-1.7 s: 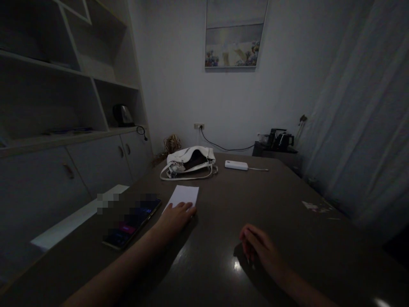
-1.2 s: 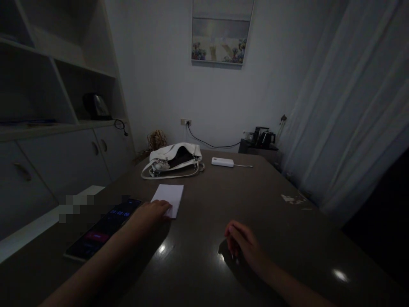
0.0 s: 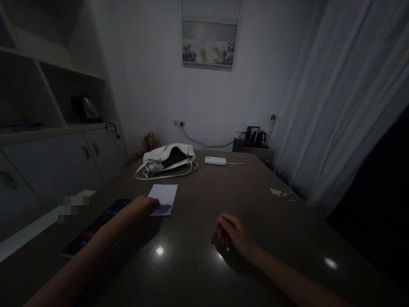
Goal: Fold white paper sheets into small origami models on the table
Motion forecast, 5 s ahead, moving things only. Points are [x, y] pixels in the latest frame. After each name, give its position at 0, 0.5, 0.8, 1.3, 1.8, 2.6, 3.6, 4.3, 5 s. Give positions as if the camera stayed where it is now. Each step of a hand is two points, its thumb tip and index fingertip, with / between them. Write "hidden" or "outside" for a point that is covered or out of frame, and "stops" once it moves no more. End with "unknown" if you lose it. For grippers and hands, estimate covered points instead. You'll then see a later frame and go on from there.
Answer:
white paper sheet: [162, 198] [164, 198] [182, 206] [197, 236] [208, 228] [206, 228] [204, 229] [202, 239] [201, 237]
left hand: [158, 207]/[160, 210] [159, 209]/[159, 210] [180, 216]/[187, 214] [187, 219]/[198, 220] [189, 221]/[188, 214] [191, 228]/[191, 213] [188, 224]/[186, 213] [189, 220]/[192, 230] [194, 224]/[196, 223]
right hand: [219, 217]/[217, 229] [219, 217]/[218, 229] [214, 227]/[217, 203] [218, 240]/[204, 241] [218, 228]/[215, 224] [216, 232]/[212, 223] [216, 227]/[216, 227] [219, 228]/[213, 228] [221, 223]/[213, 221]

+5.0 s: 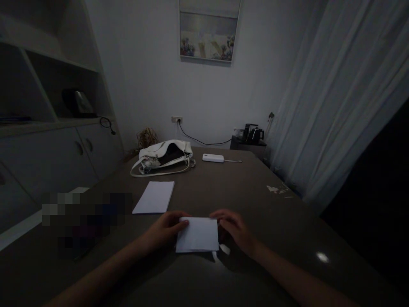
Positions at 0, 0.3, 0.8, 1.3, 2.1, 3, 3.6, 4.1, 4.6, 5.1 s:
white paper sheet: [198, 234] [201, 237] [200, 241] [200, 242] [201, 250] [202, 257] [200, 255] [192, 243] [191, 259] [191, 246]
left hand: [191, 221]/[193, 219] [193, 225]/[196, 221] [198, 227]/[199, 230] [197, 227]/[198, 229] [198, 233]/[198, 238] [201, 235]/[199, 243] [198, 235]/[195, 240] [192, 226]/[188, 232] [200, 237]/[196, 244] [190, 226]/[185, 233]
right hand: [218, 220]/[211, 218] [208, 225]/[205, 223] [208, 227]/[204, 227] [208, 229]/[204, 228] [204, 235]/[202, 235] [203, 238]/[203, 241] [203, 236]/[203, 239] [206, 228]/[208, 232] [204, 237]/[205, 240] [206, 228]/[209, 231]

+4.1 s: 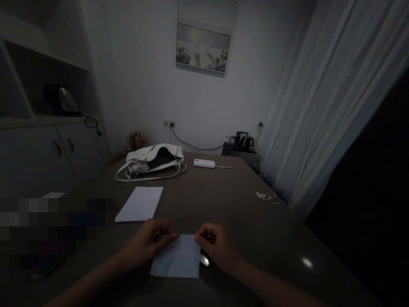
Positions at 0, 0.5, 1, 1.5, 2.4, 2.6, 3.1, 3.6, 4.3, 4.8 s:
white paper sheet: [178, 255] [176, 273] [176, 258] [187, 237] [190, 269] [190, 269] [189, 271] [167, 243] [180, 269] [189, 252]
left hand: [179, 236]/[174, 242] [187, 248]/[183, 256] [177, 236]/[171, 244] [165, 220]/[158, 229] [187, 243]/[180, 256] [188, 248]/[185, 258] [186, 248]/[181, 260] [167, 226]/[160, 237] [179, 246]/[171, 257] [165, 232]/[158, 242]
right hand: [194, 237]/[195, 242] [191, 247]/[192, 250] [194, 237]/[196, 240] [204, 222]/[206, 228] [189, 248]/[191, 252] [190, 248]/[192, 253] [190, 248]/[192, 255] [201, 227]/[201, 234] [193, 245]/[196, 249] [201, 231]/[207, 236]

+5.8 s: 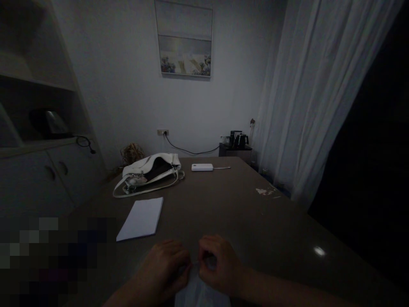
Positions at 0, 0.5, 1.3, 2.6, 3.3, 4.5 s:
white paper sheet: [199, 290] [182, 274] [192, 287] [196, 265] [186, 270] [192, 278]
left hand: [185, 266]/[186, 272] [172, 251]/[169, 260] [177, 270]/[184, 268] [169, 238]/[169, 244] [179, 241]/[176, 244] [193, 259]/[192, 257]
right hand: [206, 266]/[203, 263] [209, 252]/[210, 252] [195, 265]/[199, 269] [205, 240]/[213, 244] [198, 258]/[189, 250] [196, 265]/[201, 252]

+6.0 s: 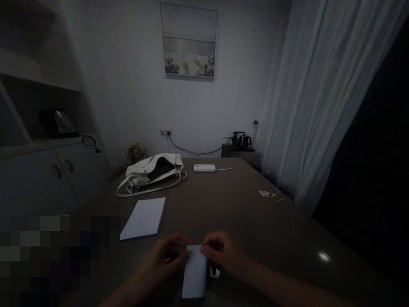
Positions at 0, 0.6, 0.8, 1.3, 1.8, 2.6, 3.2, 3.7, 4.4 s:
white paper sheet: [195, 270] [196, 272] [196, 276] [193, 271] [191, 270] [192, 264] [192, 259] [191, 251] [191, 252]
left hand: [192, 251]/[192, 247] [193, 253]/[192, 255] [195, 249]/[188, 261] [190, 245]/[185, 257] [190, 244]/[183, 255] [188, 242]/[182, 253] [185, 238]/[179, 250] [183, 234]/[178, 246] [184, 234]/[182, 241]
right hand: [200, 248]/[203, 253] [200, 250]/[205, 256] [199, 252]/[204, 257] [200, 246]/[205, 254] [200, 244]/[204, 254] [199, 252]/[205, 266] [198, 254]/[205, 267] [200, 252]/[208, 267] [200, 259]/[209, 275]

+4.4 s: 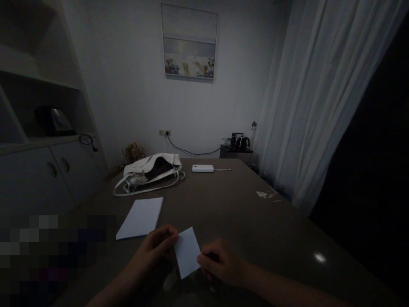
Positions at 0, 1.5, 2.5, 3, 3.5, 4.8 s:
white paper sheet: [188, 252] [194, 277] [195, 284] [196, 285] [192, 281] [196, 279]
left hand: [182, 234]/[179, 242] [187, 266]/[187, 273] [177, 275]/[189, 272] [180, 276]/[188, 275] [172, 273]/[180, 273] [169, 257]/[171, 258]
right hand: [197, 260]/[206, 276] [203, 259]/[199, 259] [196, 277]/[192, 282] [195, 275]/[195, 282] [200, 271]/[200, 280] [208, 269]/[212, 280]

